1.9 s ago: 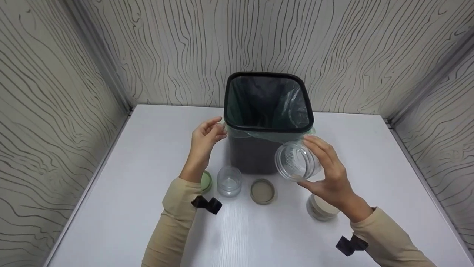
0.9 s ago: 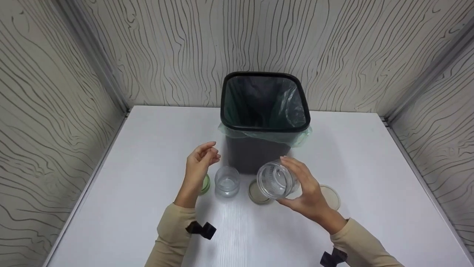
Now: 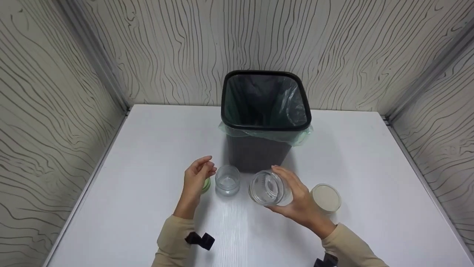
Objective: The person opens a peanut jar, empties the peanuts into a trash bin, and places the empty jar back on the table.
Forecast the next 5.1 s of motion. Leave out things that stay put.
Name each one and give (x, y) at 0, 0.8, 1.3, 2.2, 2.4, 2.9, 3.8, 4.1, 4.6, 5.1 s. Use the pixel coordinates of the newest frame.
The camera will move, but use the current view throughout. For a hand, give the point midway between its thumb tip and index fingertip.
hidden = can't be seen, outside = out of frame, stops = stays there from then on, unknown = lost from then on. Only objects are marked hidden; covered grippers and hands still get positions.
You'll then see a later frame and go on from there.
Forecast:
empty clear plastic jar: (268, 188) (257, 200) (254, 203) (243, 208) (239, 209) (233, 212) (226, 211) stops
left hand: (216, 168) (213, 174) (212, 175) stops
right hand: (275, 194) (259, 206) (257, 209) (246, 215) (242, 216) (236, 218) (230, 218) (231, 219) (235, 219) (242, 218)

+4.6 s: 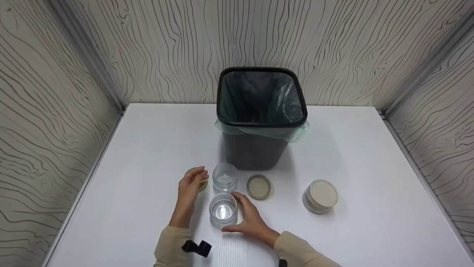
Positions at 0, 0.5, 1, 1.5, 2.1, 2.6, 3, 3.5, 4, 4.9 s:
left hand: (211, 177) (211, 177) (211, 177) (210, 178) (212, 177) (213, 178) (217, 178) (223, 180) (224, 180) (228, 180)
right hand: (233, 217) (240, 215) (250, 211) (260, 209) (277, 205) (298, 196) (314, 193) (327, 194) (330, 199) (326, 202)

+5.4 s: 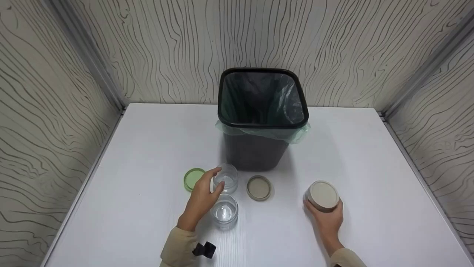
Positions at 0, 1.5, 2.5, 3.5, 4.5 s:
clear jar of peanuts: (321, 199) (297, 195) (277, 181) (260, 191) (260, 195)
beige screw lid: (324, 194) (297, 191) (276, 177) (258, 187) (258, 191)
left hand: (228, 182) (231, 183) (244, 182) (264, 197) (265, 198)
right hand: (326, 204) (301, 200) (281, 186) (264, 195) (262, 197)

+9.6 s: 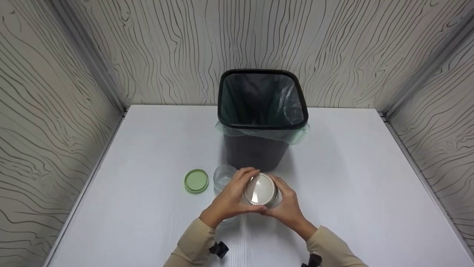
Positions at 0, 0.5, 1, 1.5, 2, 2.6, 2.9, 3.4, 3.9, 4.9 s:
beige screw lid: (260, 189) (262, 193) (261, 192) (261, 194) (260, 194) (260, 196) stops

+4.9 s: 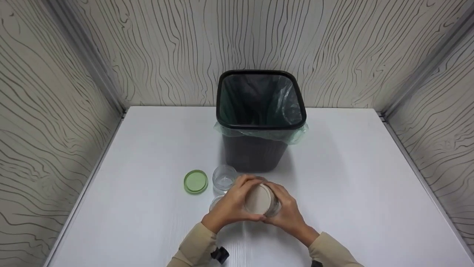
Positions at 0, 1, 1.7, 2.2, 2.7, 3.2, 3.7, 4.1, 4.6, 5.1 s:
clear jar of peanuts: (264, 201) (272, 197) (278, 194) (281, 194) (285, 194) (288, 193) stops
beige screw lid: (258, 200) (257, 194) (254, 193) (254, 194) (257, 200) (260, 204) (261, 208) (261, 210) (265, 215) (264, 216)
left hand: (270, 205) (267, 199) (264, 198) (265, 199) (267, 204) (269, 209) (272, 212) (272, 214) (272, 219) (271, 219)
right hand: (266, 205) (273, 201) (282, 200) (286, 201) (290, 201) stops

